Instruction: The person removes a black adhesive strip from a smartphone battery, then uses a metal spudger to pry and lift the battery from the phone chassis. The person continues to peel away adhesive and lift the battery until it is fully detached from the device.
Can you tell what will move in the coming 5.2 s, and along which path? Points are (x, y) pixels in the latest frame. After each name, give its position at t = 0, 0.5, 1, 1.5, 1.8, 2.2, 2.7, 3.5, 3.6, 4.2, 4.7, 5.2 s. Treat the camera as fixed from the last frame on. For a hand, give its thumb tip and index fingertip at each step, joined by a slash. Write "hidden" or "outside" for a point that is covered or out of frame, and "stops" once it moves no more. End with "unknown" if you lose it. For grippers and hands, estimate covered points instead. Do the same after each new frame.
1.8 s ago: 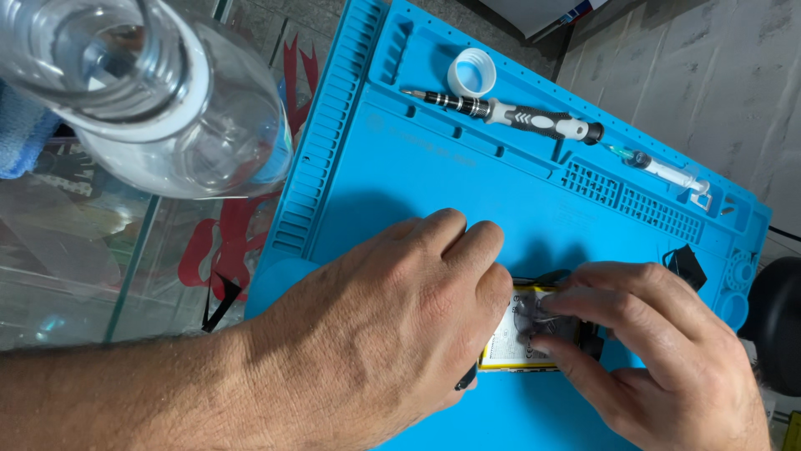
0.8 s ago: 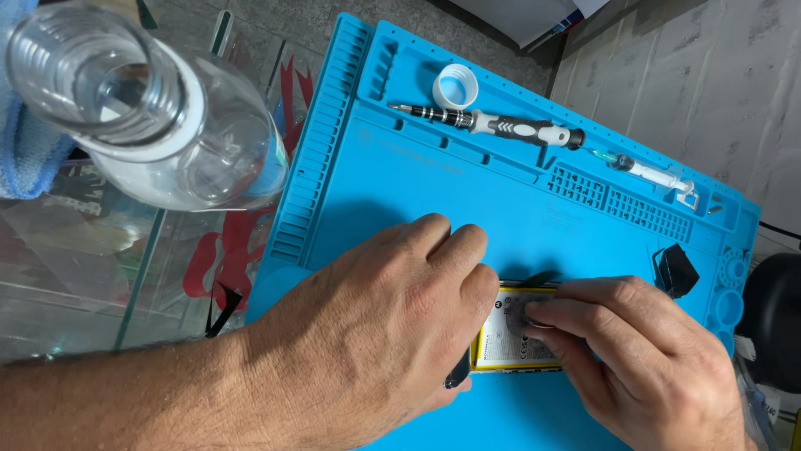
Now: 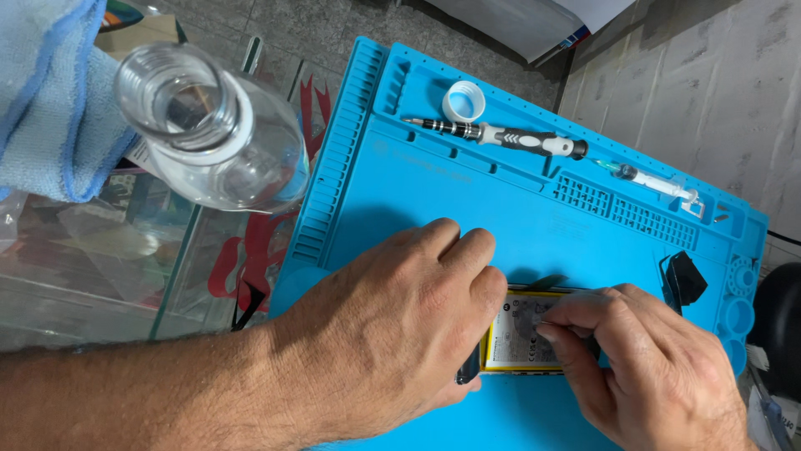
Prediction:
opened smartphone with yellow-edged battery: (503, 332) (504, 330) (503, 324) (507, 321) (509, 318) (509, 311) (510, 313) (513, 314) (513, 315) (517, 316) (519, 343) (497, 335)
left hand: (482, 393)/(454, 305) (478, 391)/(450, 303) (473, 328)/(447, 318) (476, 302)/(448, 317) (476, 299)/(447, 318) (480, 294)/(450, 317) (474, 290)/(449, 312) (482, 297)/(450, 318) (484, 301)/(450, 322) (483, 301)/(466, 303) (493, 318)/(480, 308) (470, 374)/(472, 291)
right hand: (549, 334)/(565, 321) (547, 335)/(544, 313) (551, 337)/(559, 334) (527, 331)/(551, 346) (520, 328)/(546, 354) (528, 348)/(547, 357) (532, 338)/(551, 361) (535, 341)/(555, 363) (536, 343)/(555, 362) (529, 338)/(562, 349) (572, 370)/(593, 315) (547, 312)/(546, 296)

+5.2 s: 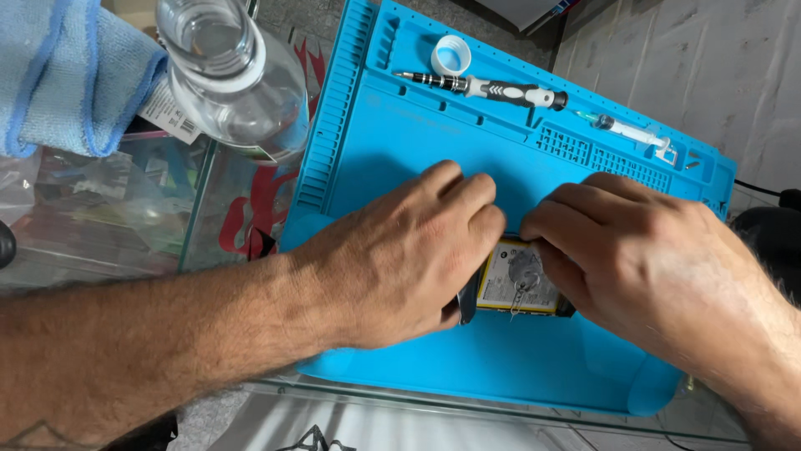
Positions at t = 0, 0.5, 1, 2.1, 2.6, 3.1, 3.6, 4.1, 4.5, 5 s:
curved thin metal pry blade: hidden hidden hidden hidden hidden hidden (530, 232) (535, 216) hidden hidden
right hand: (539, 253)/(538, 239) (537, 249)/(522, 231) (537, 257)/(517, 229) (532, 241)/(525, 232) (544, 247)/(535, 230) (539, 233)/(533, 227) (561, 234)/(548, 227) (559, 232)/(555, 216) (539, 237)/(548, 225) (582, 191)/(585, 182)

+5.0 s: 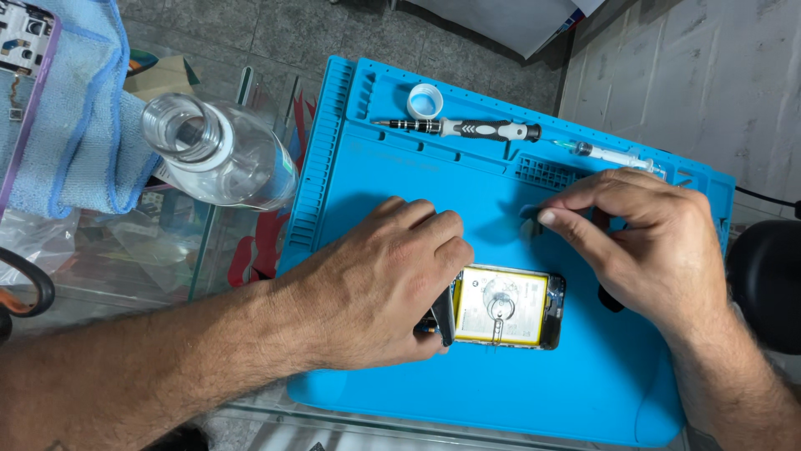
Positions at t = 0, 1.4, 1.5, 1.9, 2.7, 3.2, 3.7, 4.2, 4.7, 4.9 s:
opened smartphone with yellow-edged battery: (468, 303) (477, 336) (478, 336) (464, 323) (460, 326) (462, 323) (467, 324) (464, 328) (474, 310) (474, 305)
clear suction cup with metal ring: (499, 301) (499, 301) (499, 301) (499, 301) (485, 319) (484, 314) (498, 320) (490, 325) (496, 315) (500, 317)
left hand: (446, 343)/(451, 271) (453, 318)/(459, 302) (440, 310)/(455, 302) (444, 358)/(434, 288) (444, 368)/(430, 280) (443, 364)/(430, 283) (445, 362)/(435, 284) (453, 330)/(413, 317) (446, 299)/(424, 313) (443, 293)/(422, 311)
right hand: (546, 218)/(550, 209) (591, 351)/(609, 355) (573, 359)/(593, 363) (473, 350)/(520, 327) (479, 333)/(497, 316) (485, 308)/(498, 312) (515, 325)/(520, 318) (483, 332)/(503, 343) (482, 317)/(503, 346) (483, 322)/(507, 345)

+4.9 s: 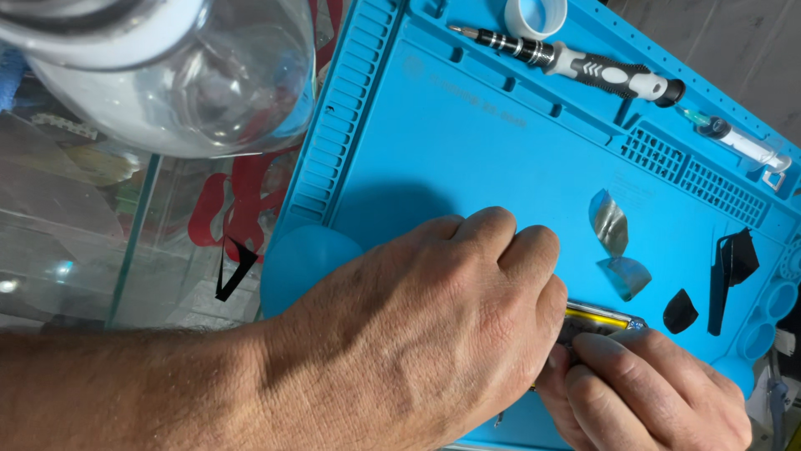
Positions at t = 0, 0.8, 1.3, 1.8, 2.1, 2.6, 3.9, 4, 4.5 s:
opened smartphone with yellow-edged battery: (563, 336) (570, 330) (569, 326) (557, 345) (563, 367) (554, 389) (544, 366) (538, 368) (536, 382)
clear suction cup with metal ring: (569, 338) (577, 335) (573, 338) (569, 342) (569, 345) (569, 350) (606, 349) (584, 351) (556, 363)
left hand: (513, 307)/(482, 328) (506, 304)/(484, 332) (517, 293)/(489, 324) (511, 314)/(475, 332) (511, 323)/(473, 338) (492, 330)/(484, 341) (513, 339)/(477, 324) (494, 372)/(479, 320) (496, 376)/(492, 318)
right hand: (545, 341)/(570, 374) (548, 348)/(576, 374) (541, 341)/(576, 362) (575, 363)/(569, 339) (572, 352)/(577, 344) (570, 354)/(582, 365) (603, 378)/(631, 362) (587, 371)/(606, 356) (555, 357)/(561, 339)

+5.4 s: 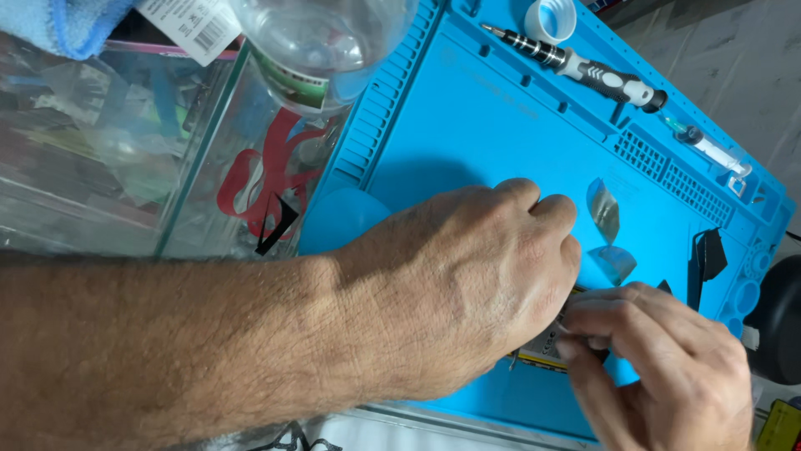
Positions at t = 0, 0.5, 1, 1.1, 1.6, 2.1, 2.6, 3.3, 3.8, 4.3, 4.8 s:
opened smartphone with yellow-edged battery: (544, 341) (580, 304) (591, 296) (593, 295) (601, 294) (600, 295) (618, 294) (631, 308) (631, 309) (561, 283) (552, 300)
clear suction cup with metal ring: (564, 322) hidden hidden hidden hidden hidden hidden hidden hidden hidden (760, 266)
left hand: (521, 313)/(501, 293) (542, 310)/(491, 308) (553, 297)/(504, 305) (557, 298)/(506, 304) (558, 292)/(517, 307) (561, 299)/(511, 307) (577, 297)/(543, 301) (623, 327)/(545, 338) (622, 314)/(547, 335) (531, 306)/(518, 285) (510, 341)/(514, 258)
right hand: (563, 332)/(564, 330) (525, 336)/(556, 347) (532, 345)/(553, 341) (533, 349)/(553, 340) (535, 342)/(567, 353) (544, 331)/(573, 356) (548, 350)/(579, 354) (550, 394)/(578, 366) (551, 381)/(583, 364) (644, 389)/(653, 394) (782, 261)/(776, 301)

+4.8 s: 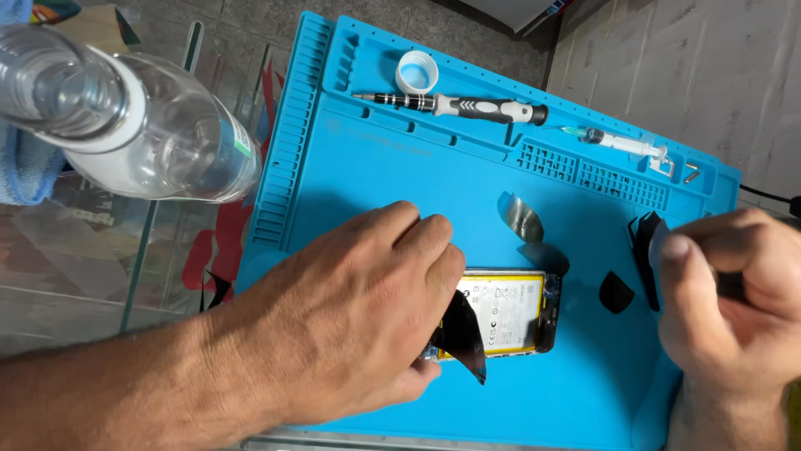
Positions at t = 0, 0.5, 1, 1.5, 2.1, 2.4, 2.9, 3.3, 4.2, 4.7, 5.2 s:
opened smartphone with yellow-edged battery: (466, 316) (457, 332) (454, 365) (468, 344) (458, 381) (455, 353) (439, 343) (442, 348) (453, 371) (463, 336) (453, 344)
clear suction cup with metal ring: (658, 248) (620, 230) (611, 236) (555, 291) (491, 332) (478, 325) (467, 318) (472, 326) (507, 329) (527, 331) (464, 352)
left hand: (439, 360)/(421, 285) (427, 389)/(427, 292) (415, 408)/(448, 312) (437, 400)/(449, 302) outside/(460, 365) (432, 409)/(421, 333) (419, 389)/(443, 297) (421, 385)/(429, 301) (428, 315)/(405, 332) (437, 364)/(411, 310) (423, 360)/(427, 308)
right hand: (673, 240)/(682, 278) (621, 227)/(638, 214) (611, 224)/(624, 227) (574, 304)/(575, 297) (518, 319)/(504, 317) (506, 323)/(489, 318) (488, 309)/(482, 314) (487, 325)/(483, 318) (459, 342)/(488, 346) (531, 344)/(556, 351) (480, 379)/(466, 352)

